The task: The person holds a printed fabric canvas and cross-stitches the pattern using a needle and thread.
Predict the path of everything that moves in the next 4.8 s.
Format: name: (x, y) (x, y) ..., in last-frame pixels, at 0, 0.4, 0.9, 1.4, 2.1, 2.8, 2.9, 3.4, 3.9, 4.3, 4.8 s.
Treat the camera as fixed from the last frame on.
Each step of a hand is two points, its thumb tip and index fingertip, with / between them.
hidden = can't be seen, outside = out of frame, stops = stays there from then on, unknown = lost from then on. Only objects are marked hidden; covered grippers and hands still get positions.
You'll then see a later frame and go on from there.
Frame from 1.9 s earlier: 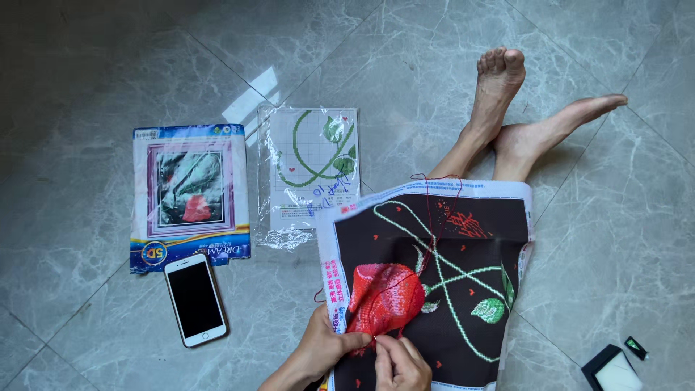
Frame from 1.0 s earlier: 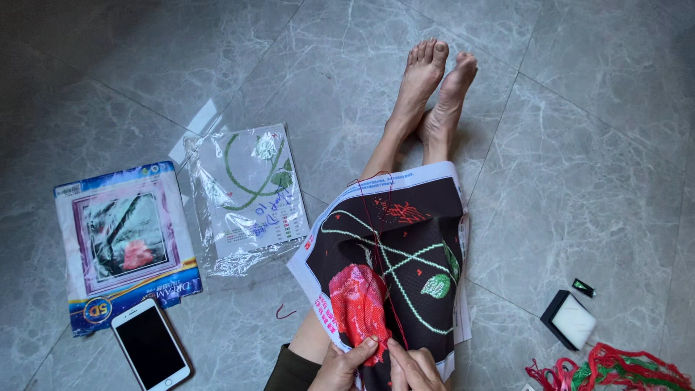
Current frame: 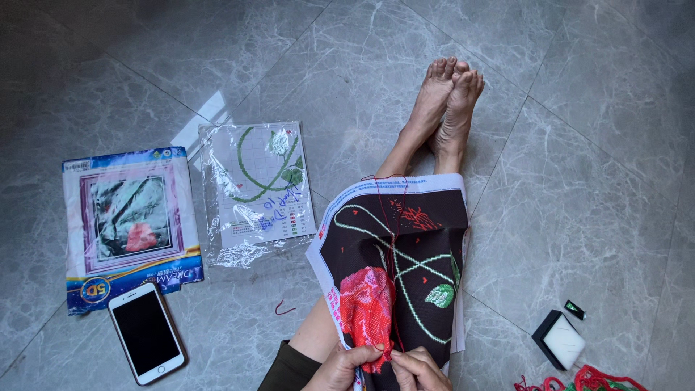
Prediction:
black cross-stitch canvas with rose print: (393, 276) (393, 277) (392, 277) (385, 275) (379, 273) (377, 273) (377, 275) (378, 275) (377, 276) (378, 273) (372, 279)
needle with red thread: (390, 351) (392, 350) (389, 352) (378, 340) (360, 278) (362, 317) (362, 315) (352, 226) (600, 133) (333, 298) (433, 184)
left hand: (381, 350)/(381, 329) (385, 348)/(380, 327) (382, 351)/(381, 328) (375, 335)/(368, 317) (356, 318)/(351, 292) (364, 324)/(359, 294) (366, 318)/(360, 298) (340, 309)/(336, 294) (328, 308)/(326, 292) (328, 310)/(328, 293) (328, 315)/(326, 298)
right hand: (392, 356)/(392, 351) (397, 358)/(394, 353) (394, 360)/(392, 354) (382, 343)/(398, 344) (362, 284)/(362, 284) (366, 314)/(377, 317) (363, 314)/(377, 320) (363, 189)/(365, 199) (605, 89)/(579, 116) (346, 305)/(335, 294) (431, 189)/(431, 187)

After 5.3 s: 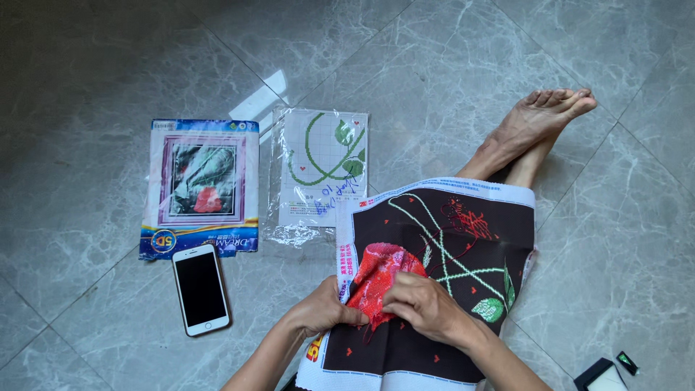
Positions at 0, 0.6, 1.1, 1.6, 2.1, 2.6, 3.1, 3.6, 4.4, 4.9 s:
black cross-stitch canvas with rose print: (427, 280) (423, 281) (426, 278) (437, 289) (440, 288) (438, 286) (436, 287) stops
needle with red thread: (382, 308) (431, 239) (462, 258) (406, 371) (410, 361) (408, 360) (408, 359) (408, 359) (389, 344) (391, 346)
left hand: (371, 320)/(370, 300) (370, 325)/(368, 303) (378, 332)/(373, 308) (404, 354)/(395, 331) (406, 357)/(399, 330) (406, 357)/(399, 332) (403, 358)/(394, 336) (403, 357)/(394, 340) (382, 339)/(377, 314) (386, 343)/(380, 323)
right hand: (384, 304)/(387, 308) (435, 240)/(436, 242) (464, 269)/(461, 258) (408, 377)/(407, 377) (413, 364)/(411, 360) (413, 364)/(411, 361) (413, 365)/(409, 360) (413, 363)/(410, 361) (397, 348)/(394, 344) (396, 349)/(394, 347)

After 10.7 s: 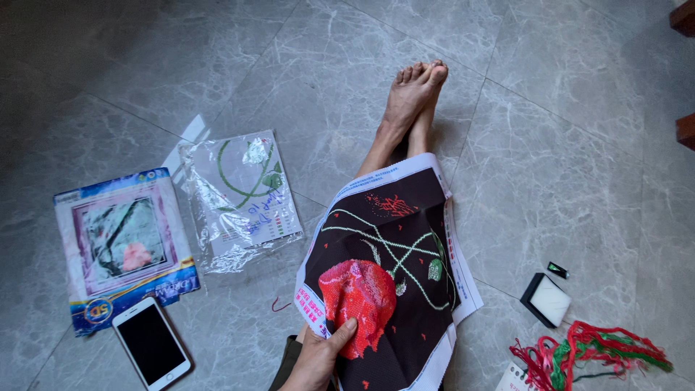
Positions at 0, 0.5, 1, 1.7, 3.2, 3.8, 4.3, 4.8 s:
black cross-stitch canvas with rose print: (386, 274) (362, 279) (366, 268) (364, 273) (364, 273) (364, 281) (359, 278) (359, 274)
needle with red thread: hidden (412, 235) (393, 280) (368, 337) (364, 347) (415, 237) (395, 243) (332, 333)
left hand: (354, 322)/(343, 296) (309, 313)/(305, 299) (325, 327)/(312, 304) (325, 335)/(316, 309) (361, 357)/(361, 343) outside/(345, 368) (322, 374)/(319, 361) (301, 334)/(300, 322)

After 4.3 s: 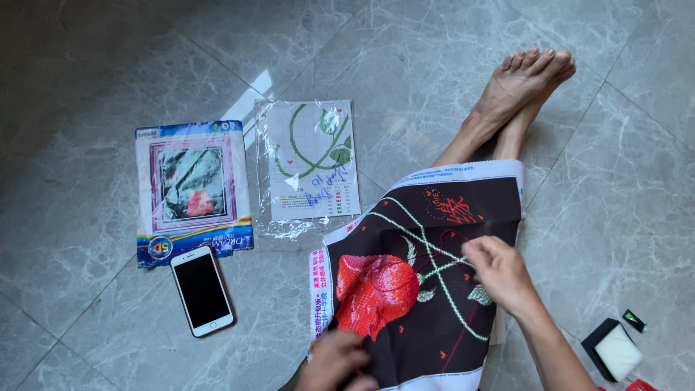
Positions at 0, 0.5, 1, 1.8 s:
needle with red thread: (464, 250) (378, 329) (374, 319) (445, 330)
left hand: (360, 367)/(359, 353) (344, 320)/(344, 307) (354, 304)/(356, 305) (366, 335)/(354, 322)
right hand: (470, 243)/(467, 256) (385, 327)/(395, 324) (362, 341)/(378, 318) (476, 333)/(471, 325)

